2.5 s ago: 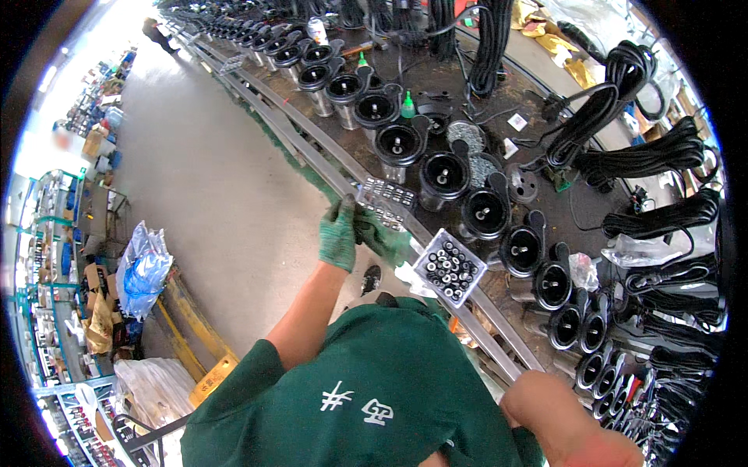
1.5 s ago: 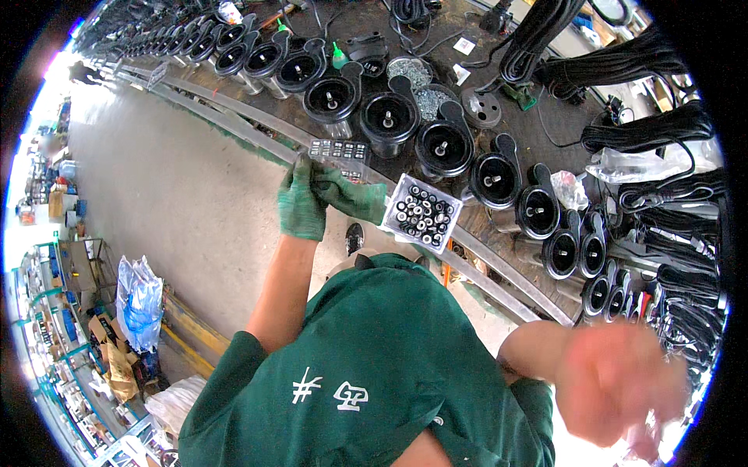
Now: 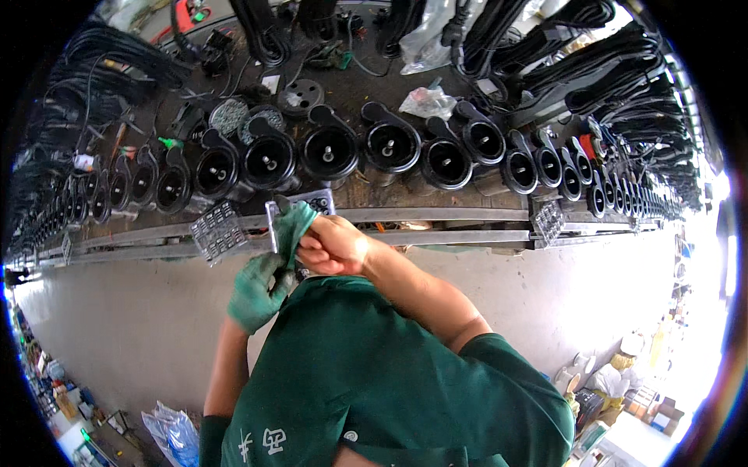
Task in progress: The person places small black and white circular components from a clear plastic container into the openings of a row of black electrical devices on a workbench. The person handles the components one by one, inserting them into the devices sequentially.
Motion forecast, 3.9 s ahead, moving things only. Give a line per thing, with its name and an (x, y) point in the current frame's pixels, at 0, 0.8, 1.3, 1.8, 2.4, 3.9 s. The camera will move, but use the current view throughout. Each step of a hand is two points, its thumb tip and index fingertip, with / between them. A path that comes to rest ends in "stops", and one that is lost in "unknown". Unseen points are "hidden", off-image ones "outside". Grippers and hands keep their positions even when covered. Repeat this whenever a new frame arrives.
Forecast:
clear plastic container of small rings: (304, 212) (304, 212) (304, 212) (304, 212) (304, 212) (308, 232)
left hand: (289, 274)/(283, 262) (312, 244)/(314, 233) (331, 240)/(322, 233) (254, 198)/(259, 191) (272, 205)/(275, 196) (286, 249)/(292, 226)
right hand: (299, 215)/(313, 243) (261, 147)/(239, 157) (315, 97)/(236, 117) (301, 142)/(198, 233) (292, 176)/(183, 213) (348, 230)/(333, 216)

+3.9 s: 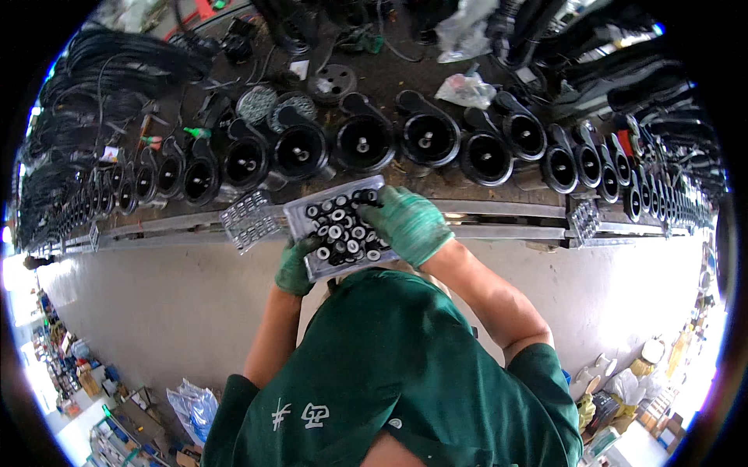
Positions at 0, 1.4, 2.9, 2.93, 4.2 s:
clear plastic container of small rings: (341, 226) (412, 214) (504, 216) (505, 216) (515, 228)
left hand: (319, 242)/(325, 217) (394, 229)/(389, 196) (486, 236)/(463, 209) (487, 235)/(464, 208) (502, 241)/(493, 213)
right hand: (383, 225)/(367, 210) (442, 220)/(446, 197) (514, 124)/(508, 118) (517, 125)/(511, 117) (533, 239)/(526, 227)

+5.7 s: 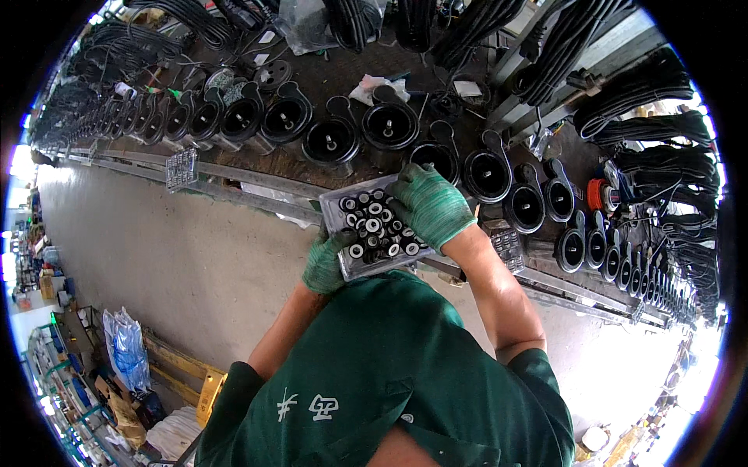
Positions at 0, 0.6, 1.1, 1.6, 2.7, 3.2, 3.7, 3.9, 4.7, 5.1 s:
clear plastic container of small rings: (376, 225) (389, 222) (398, 224) (414, 232) (446, 242) (464, 252) (477, 270) (486, 270) (518, 281) (526, 274)
left hand: (356, 237)/(356, 205) (362, 231)/(368, 207) (374, 233)/(376, 208) (392, 238)/(394, 212) (428, 252)/(426, 224) (449, 260)/(445, 228) (460, 276)/(459, 244) (469, 279)/(467, 244) (512, 300)/(498, 268) (518, 294)/(503, 257)
right hand: (399, 208)/(394, 189) (487, 173)/(489, 163) (484, 189)/(481, 174) (394, 221)/(405, 203) (520, 205)/(521, 195) (460, 251)/(462, 238) (462, 261)/(474, 249) (473, 261)/(481, 250) (551, 197)/(549, 186) (560, 261)/(556, 248)

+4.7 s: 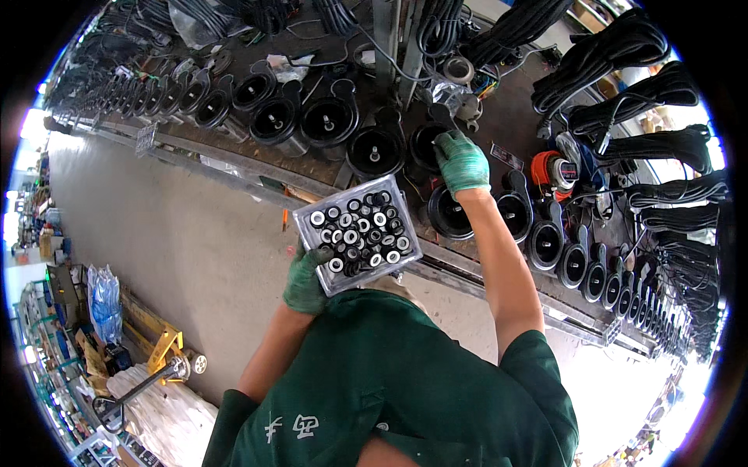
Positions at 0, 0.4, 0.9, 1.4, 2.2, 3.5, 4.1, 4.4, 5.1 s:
clear plastic container of small rings: (358, 233) (361, 224) (374, 230) (382, 228) (418, 245) (438, 253) (465, 263) (482, 273) (489, 287)
left hand: (334, 251)/(337, 217) (337, 242)/(339, 204) (350, 238)/(360, 206) (357, 244)/(359, 208) (398, 258)/(396, 222) (420, 270)/(420, 233) (447, 283)/(441, 245) (471, 293)/(467, 256) (469, 296)/(472, 264)
right hand: (444, 151)/(442, 138) (409, 211)/(403, 193) (382, 228)/(382, 214) (464, 208)/(464, 200) (424, 254)/(423, 235) (490, 258)/(489, 243) (542, 237)/(541, 226) (514, 288)/(506, 277) (562, 280)/(560, 267)

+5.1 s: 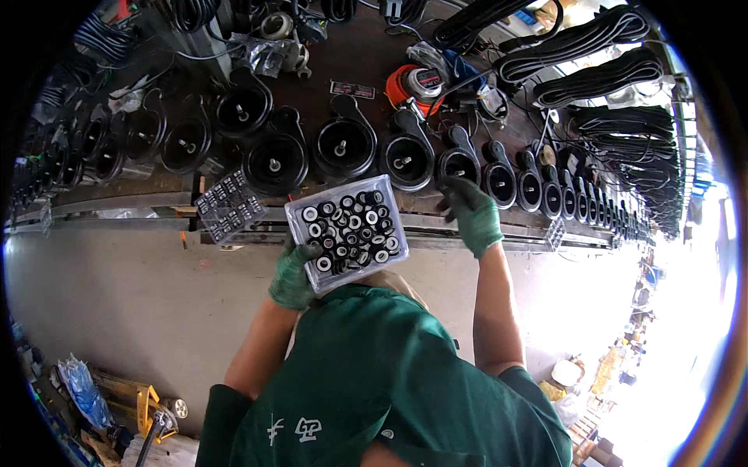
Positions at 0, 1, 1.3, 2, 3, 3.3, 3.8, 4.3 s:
clear plastic container of small rings: (347, 232) (420, 217) (433, 221) (429, 219) (465, 226) (466, 231) (474, 239) (487, 250)
left hand: (321, 251)/(322, 214) (407, 238)/(393, 201) (423, 239)/(414, 204) (414, 239)/(403, 206) (455, 242)/(439, 206) (456, 250)/(443, 218) (463, 258)/(447, 226) (479, 258)/(464, 224)
right hand: (448, 195)/(440, 181) (457, 240)/(447, 223) (447, 231)/(439, 219) (491, 178)/(491, 176) (503, 212)/(500, 200) (528, 184)/(526, 183) (525, 192)/(523, 182) (497, 242)/(495, 229)

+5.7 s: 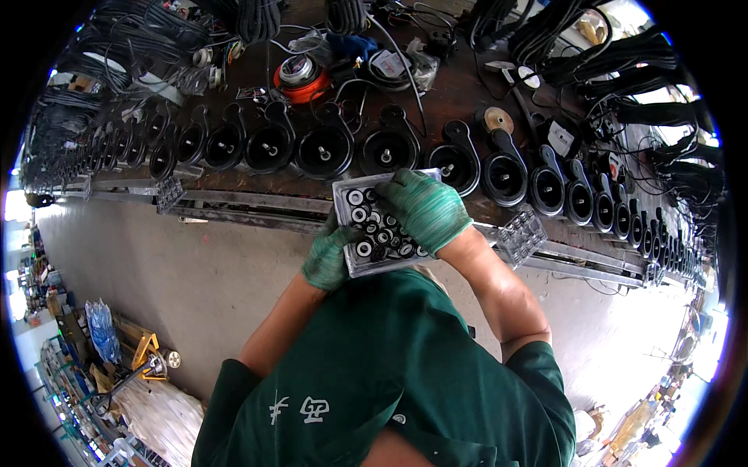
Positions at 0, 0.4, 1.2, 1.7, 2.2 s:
clear plastic container of small rings: (387, 222) (405, 224) (424, 234) (417, 232) (408, 236)
small black and white ring: hidden (436, 197) (500, 175) stops
left hand: (363, 232)/(365, 196) (380, 235)/(386, 200) (399, 251)/(400, 221) (389, 246)/(393, 217) (379, 249)/(384, 222)
right hand: (391, 210)/(385, 192) (440, 208)/(435, 192) (504, 174)/(500, 168) (507, 175)/(506, 170) (541, 180)/(541, 177)

